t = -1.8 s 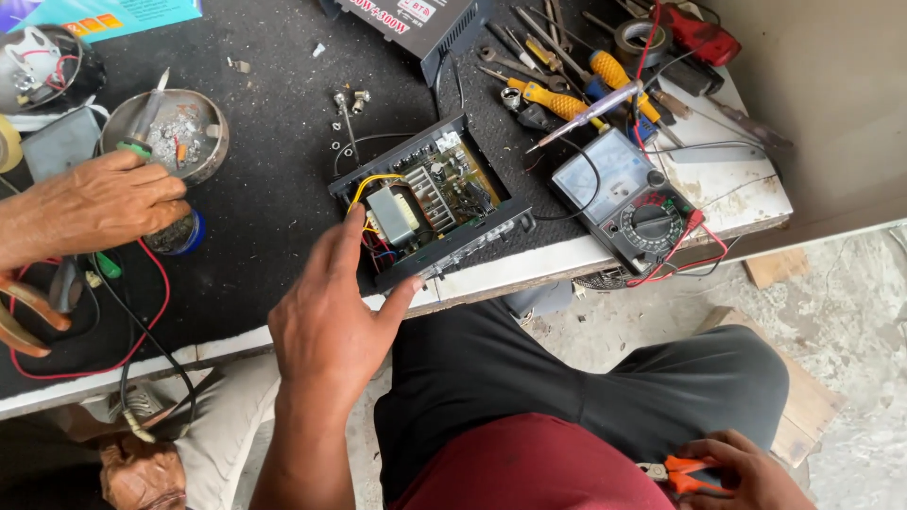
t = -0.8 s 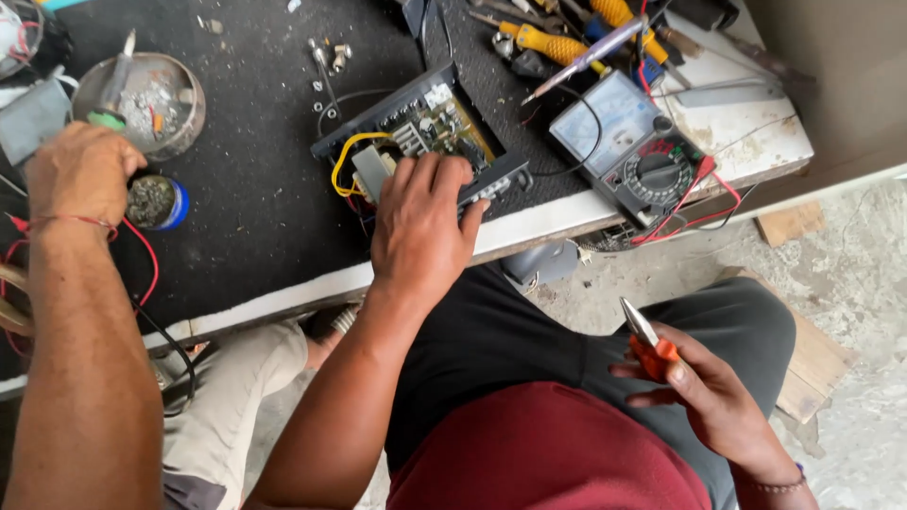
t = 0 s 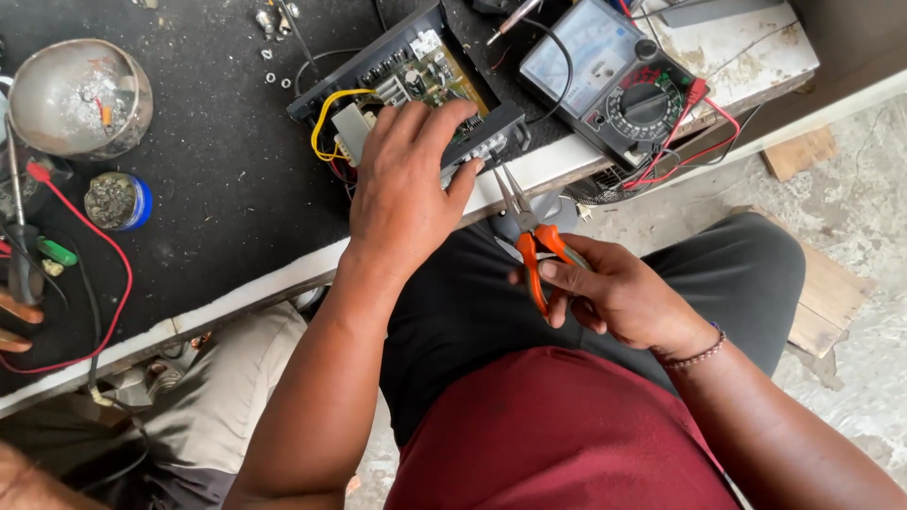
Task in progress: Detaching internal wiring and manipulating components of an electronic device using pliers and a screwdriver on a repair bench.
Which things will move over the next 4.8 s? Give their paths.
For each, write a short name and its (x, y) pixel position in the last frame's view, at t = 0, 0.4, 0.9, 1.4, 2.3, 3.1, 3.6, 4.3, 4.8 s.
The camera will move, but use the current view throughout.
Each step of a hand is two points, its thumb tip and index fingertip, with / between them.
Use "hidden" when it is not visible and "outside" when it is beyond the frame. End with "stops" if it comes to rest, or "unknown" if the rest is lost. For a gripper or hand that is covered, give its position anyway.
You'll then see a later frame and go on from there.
orange-handled needle-nose pliers: (533, 238) (527, 225) (529, 218) (531, 216) (529, 215) (527, 215) (530, 214) (532, 213) (534, 221)
right hand: (540, 267)/(520, 261) (540, 251)/(515, 243) (541, 244)/(518, 241) (542, 242)/(519, 238) (540, 241)/(515, 239) (551, 232)/(515, 229) (539, 224)/(521, 233) (534, 246)/(547, 204) (548, 246)/(522, 231)

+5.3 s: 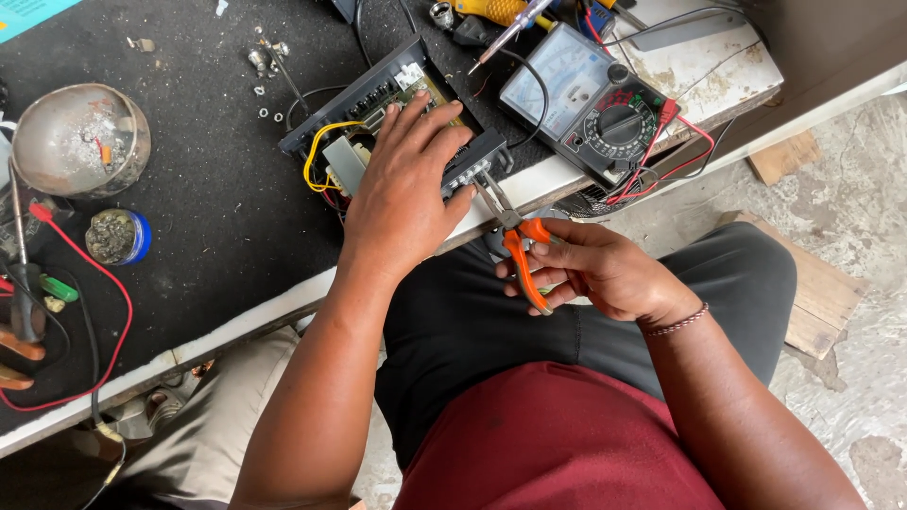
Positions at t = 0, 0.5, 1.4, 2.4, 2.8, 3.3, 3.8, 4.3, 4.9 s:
orange-handled needle-nose pliers: (519, 231) (529, 225) (560, 257) (490, 172) (500, 176) (498, 190) (519, 186) (526, 194) (530, 251)
open black amplifier chassis: (395, 137) (396, 137) (395, 157) (377, 152) stops
left hand: (471, 185)/(469, 139) (472, 186)/(468, 140) (492, 252)/(473, 204) (385, 229)/(414, 220) (435, 220)/(443, 209) (478, 251)/(449, 205) (456, 217)/(458, 209) (455, 204)/(466, 206) (417, 210)/(433, 185)
right hand: (535, 252)/(506, 244) (535, 260)/(538, 227) (566, 277)/(547, 265) (479, 204)/(479, 159) (487, 207)/(487, 162) (484, 212)/(483, 176) (505, 211)/(507, 168) (511, 218)/(512, 170) (522, 281)/(515, 267)

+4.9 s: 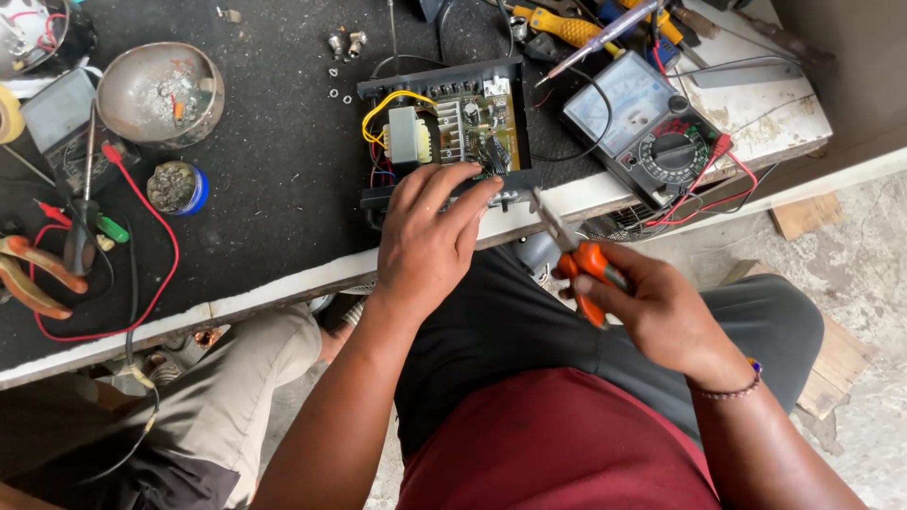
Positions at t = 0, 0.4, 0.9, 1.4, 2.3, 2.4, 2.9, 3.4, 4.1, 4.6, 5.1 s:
orange-handled needle-nose pliers: (578, 256) (546, 274) (533, 252) (532, 247) (548, 271) (551, 272) (591, 259) (594, 21) (545, 27) (544, 34) (544, 34)
clear purple tester screwdriver: (602, 38) (602, 38) (602, 38) (602, 38) (602, 38) (602, 38) (602, 38) (602, 38) (564, 58) (651, 17) (547, 222)
left hand: (479, 201)/(500, 179) (489, 182)/(501, 165) (494, 181)/(503, 161) (493, 179)/(503, 161) (504, 190)/(509, 185) (504, 193)/(513, 188) (484, 205)/(501, 157) (488, 200)/(485, 156) (477, 195)/(485, 157) (490, 198)/(485, 158) (489, 178)/(495, 145)
right hand: (567, 284)/(560, 270) (554, 306)/(529, 280) (541, 282)/(517, 256) (537, 275)/(515, 250) (550, 295)/(530, 274) (555, 297)/(536, 272) (591, 291)/(574, 255) (603, 42)/outside (571, 68)/(553, 47) (671, 65)/(671, 64) (548, 244)/(545, 204)

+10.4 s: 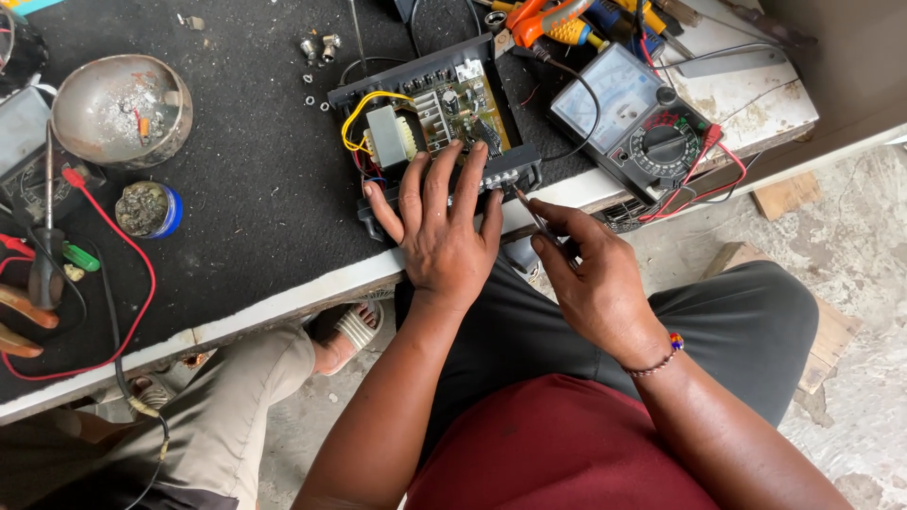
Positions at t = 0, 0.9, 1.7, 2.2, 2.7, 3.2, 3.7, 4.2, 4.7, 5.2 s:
clear purple tester screwdriver: (543, 227) (544, 231) (543, 211) (534, 204) (566, 224) (558, 195) stops
left hand: (496, 184)/(481, 145) (497, 186)/(481, 145) (514, 247)/(492, 200) (520, 238)/(492, 187) (519, 240)/(500, 195) (485, 217)/(506, 186) (477, 209)/(507, 187) (477, 209)/(508, 188) (482, 212)/(506, 186) (474, 210)/(507, 191)
right hand: (536, 238)/(535, 199) (540, 243)/(539, 207) (530, 238)/(520, 202) (519, 234)/(519, 199) (568, 236)/(567, 213) (565, 201)/(559, 188) stops

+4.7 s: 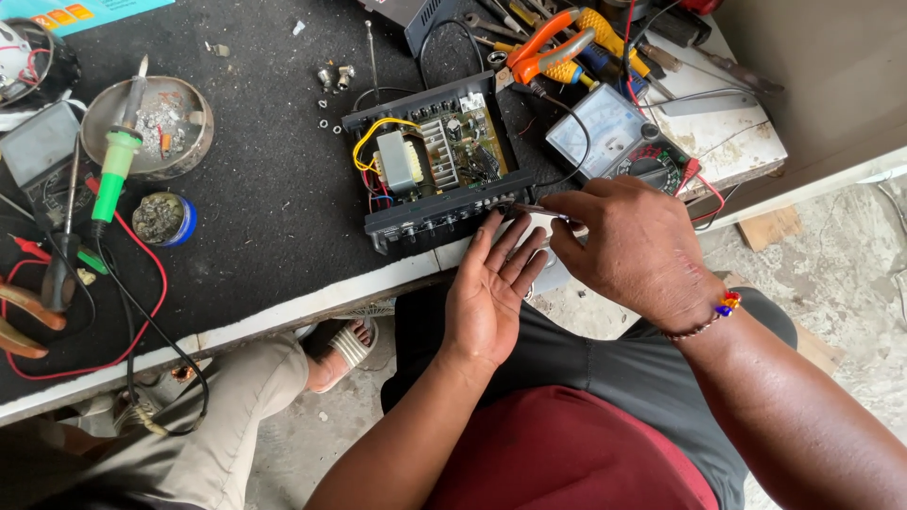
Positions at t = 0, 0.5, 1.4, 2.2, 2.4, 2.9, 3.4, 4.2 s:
clear purple tester screwdriver: (550, 214) (549, 212) (550, 213) (544, 212) (547, 217) (548, 217) (549, 214) (681, 270)
left hand: (482, 232)/(504, 209) (474, 229)/(505, 213) (474, 231)/(501, 211) (489, 216)/(508, 212) (496, 213)/(510, 216) (501, 205)/(509, 215) (504, 215)/(515, 222) (329, 125)/(329, 137)
right hand: (551, 220)/(549, 210) (556, 220)/(551, 207) (551, 219)/(549, 210) (553, 219)/(548, 209) (553, 225)/(548, 214) (550, 226)/(550, 216) (552, 223)/(551, 211) (661, 276)/(657, 246)

